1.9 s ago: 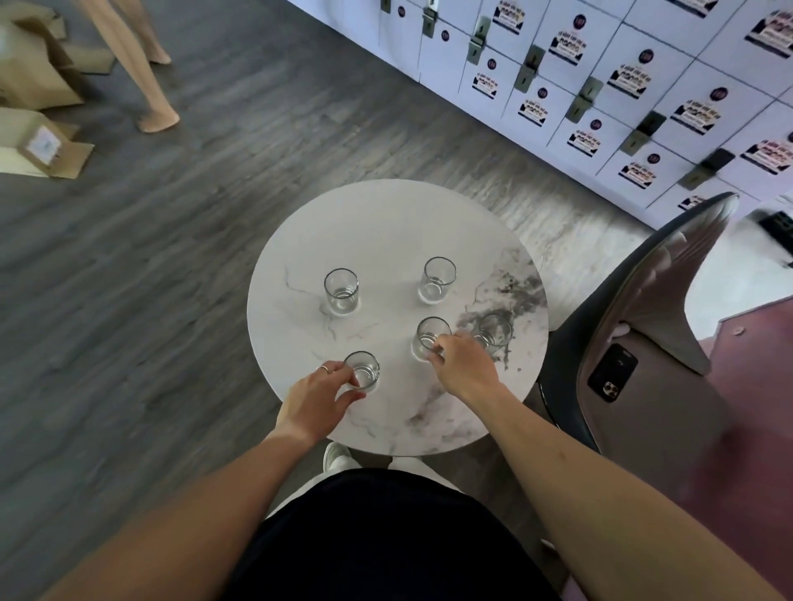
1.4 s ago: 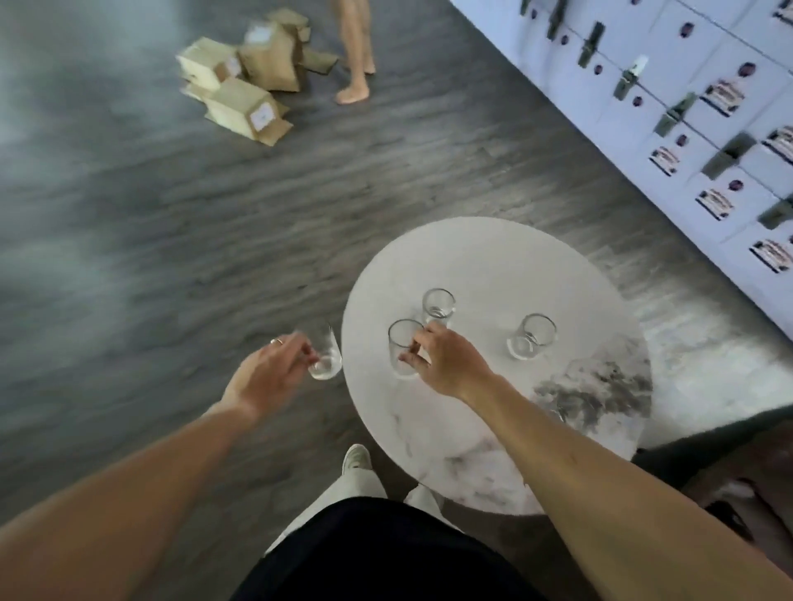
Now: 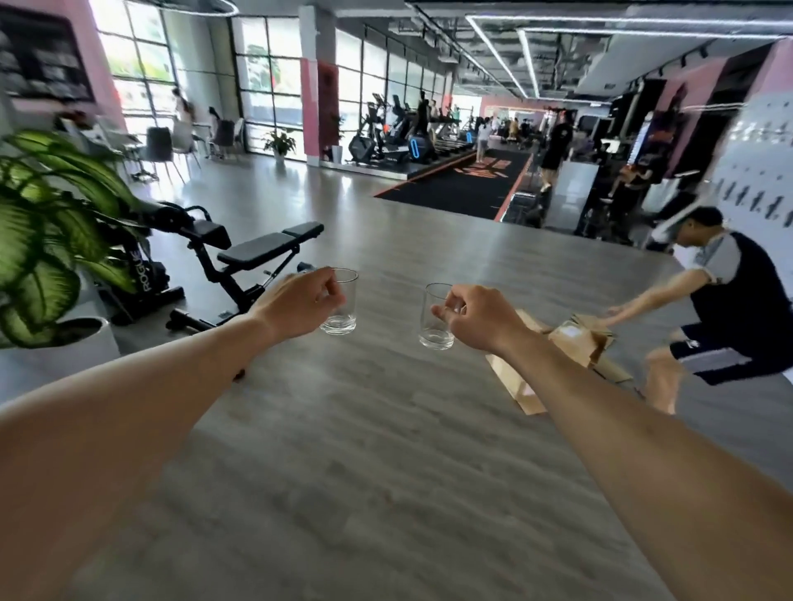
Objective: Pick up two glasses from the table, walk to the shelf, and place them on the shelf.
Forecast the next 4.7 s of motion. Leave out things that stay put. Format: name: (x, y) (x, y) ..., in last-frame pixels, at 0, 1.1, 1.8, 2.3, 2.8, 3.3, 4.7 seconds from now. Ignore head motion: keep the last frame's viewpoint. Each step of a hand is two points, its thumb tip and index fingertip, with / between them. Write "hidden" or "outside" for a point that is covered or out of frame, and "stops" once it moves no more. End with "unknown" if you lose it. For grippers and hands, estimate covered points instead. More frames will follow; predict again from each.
clear drinking glass: (338, 301) (23, 207) outside outside outside outside hidden
clear drinking glass: (437, 316) (118, 198) outside outside outside outside hidden
left hand: (341, 290)/(332, 294) (27, 202)/(21, 204) outside outside outside outside unknown
right hand: (429, 305)/(443, 311) (112, 194)/(124, 198) outside outside outside outside unknown

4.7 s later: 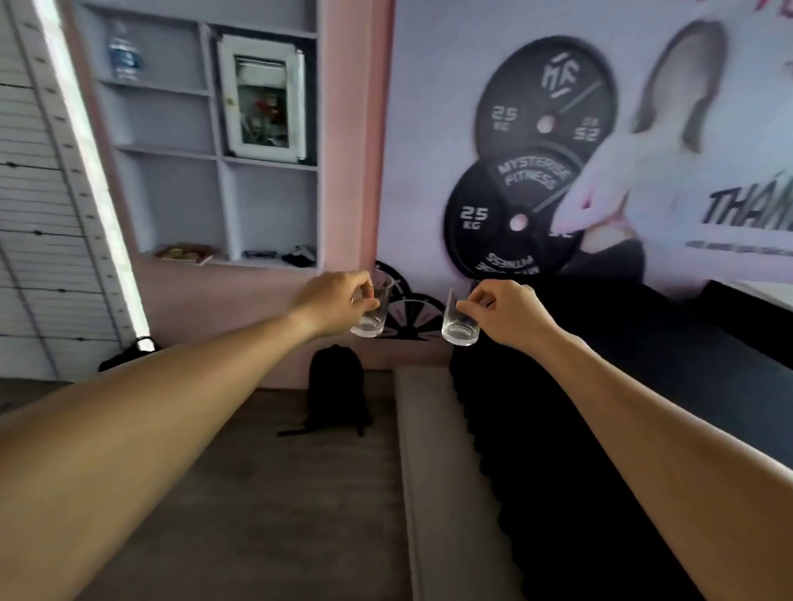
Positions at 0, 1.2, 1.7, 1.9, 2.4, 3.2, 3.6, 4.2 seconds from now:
clear drinking glass: (370, 309) (198, 198) (175, 174) (162, 167) (124, 132) stops
clear drinking glass: (463, 315) (239, 200) (210, 174) (196, 167) (152, 130) (142, 132) (140, 131) (134, 130)
left hand: (377, 304)/(366, 303) (203, 199)/(194, 200) (177, 173)/(171, 173) (164, 166)/(158, 166) (126, 132)/(122, 133) (122, 129)/(117, 129) (125, 127)/(109, 119) (123, 128)/(110, 120)
right hand: (458, 306)/(467, 314) (235, 199)/(241, 202) (206, 172)/(212, 175) (191, 165)/(197, 168) (151, 127)/(155, 131) (139, 128)/(144, 129) (139, 129)/(146, 126) (143, 139)/(137, 133)

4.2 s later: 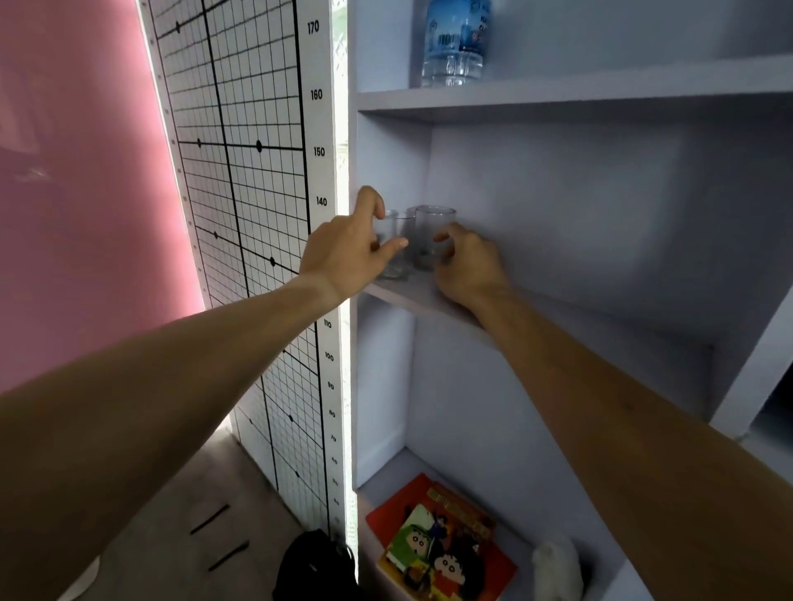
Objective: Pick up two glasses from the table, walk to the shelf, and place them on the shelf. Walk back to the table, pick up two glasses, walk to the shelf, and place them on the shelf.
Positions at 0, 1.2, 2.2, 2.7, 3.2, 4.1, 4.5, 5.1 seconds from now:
clear drinking glass: (432, 238) (415, 253) hidden hidden hidden hidden hidden hidden
left hand: (404, 238)/(378, 218) (125, 517)/(108, 514) outside outside outside outside outside outside
right hand: (446, 259)/(439, 240) (238, 485)/(238, 482) outside outside outside outside outside outside

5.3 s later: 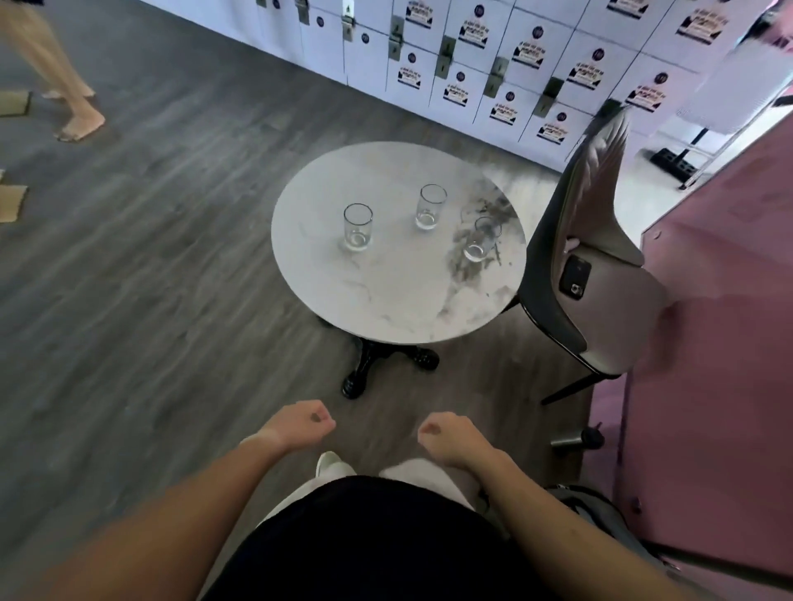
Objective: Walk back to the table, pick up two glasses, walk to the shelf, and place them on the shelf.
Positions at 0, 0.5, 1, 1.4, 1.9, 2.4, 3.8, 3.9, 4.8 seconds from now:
clear drinking glass: (358, 228) (358, 228) (358, 228) (358, 228) (357, 230) (282, 188) hidden hidden hidden
clear drinking glass: (482, 240) (482, 240) (482, 240) (480, 244) (466, 249) (349, 195) hidden hidden hidden
left hand: (332, 419)/(330, 423) (334, 331)/(332, 335) (363, 273)/(362, 277) (355, 235)/(344, 221) (360, 233)/(355, 239) (281, 179)/(271, 185) unknown
right hand: (425, 431)/(419, 442) (422, 332)/(417, 339) (473, 243)/(481, 227) (479, 244)/(478, 244) (464, 244)/(469, 250) (345, 183)/(352, 187) unknown

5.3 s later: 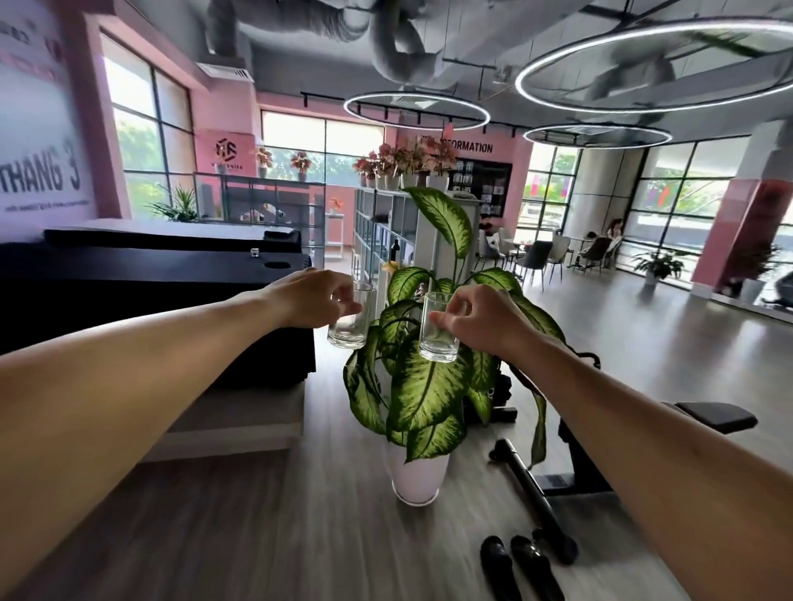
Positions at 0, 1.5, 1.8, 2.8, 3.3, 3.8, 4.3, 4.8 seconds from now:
clear drinking glass: (351, 316) (309, 232) (298, 229) (202, 213) (103, 209) outside outside outside
clear drinking glass: (440, 327) (348, 237) (334, 232) (231, 214) (134, 206) (2, 196) outside outside
left hand: (363, 307)/(348, 310) (313, 228)/(309, 228) (302, 227)/(298, 227) (205, 210)/(201, 212) (102, 205)/(97, 207) outside outside outside
right hand: (429, 315)/(448, 320) (341, 230)/(349, 234) (329, 228)/(336, 230) (227, 211)/(233, 212) (125, 203)/(130, 205) outside outside outside

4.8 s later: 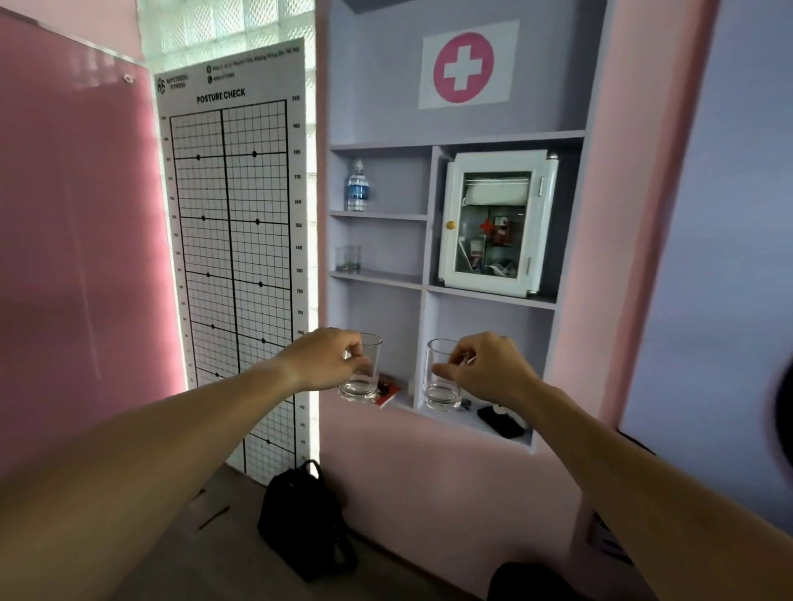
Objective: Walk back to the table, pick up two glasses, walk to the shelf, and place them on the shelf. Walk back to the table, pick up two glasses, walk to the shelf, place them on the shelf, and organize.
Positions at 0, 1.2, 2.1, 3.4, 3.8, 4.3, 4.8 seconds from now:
clear drinking glass: (361, 368) (340, 261) (349, 255) (359, 254) (356, 257) hidden hidden
clear drinking glass: (445, 374) (371, 262) (368, 256) (368, 252) (367, 255) hidden hidden
left hand: (370, 362)/(358, 365) (343, 263)/(338, 264) (355, 258)/(349, 258) (357, 258)/(350, 245) (307, 290)/(301, 288) (269, 564)/(266, 567) outside
right hand: (429, 366)/(448, 371) (368, 262)/(375, 264) (366, 256)/(373, 250) (369, 263)/(371, 262) (323, 280)/(328, 280) (320, 481)/(327, 484) (305, 526)/(315, 532)

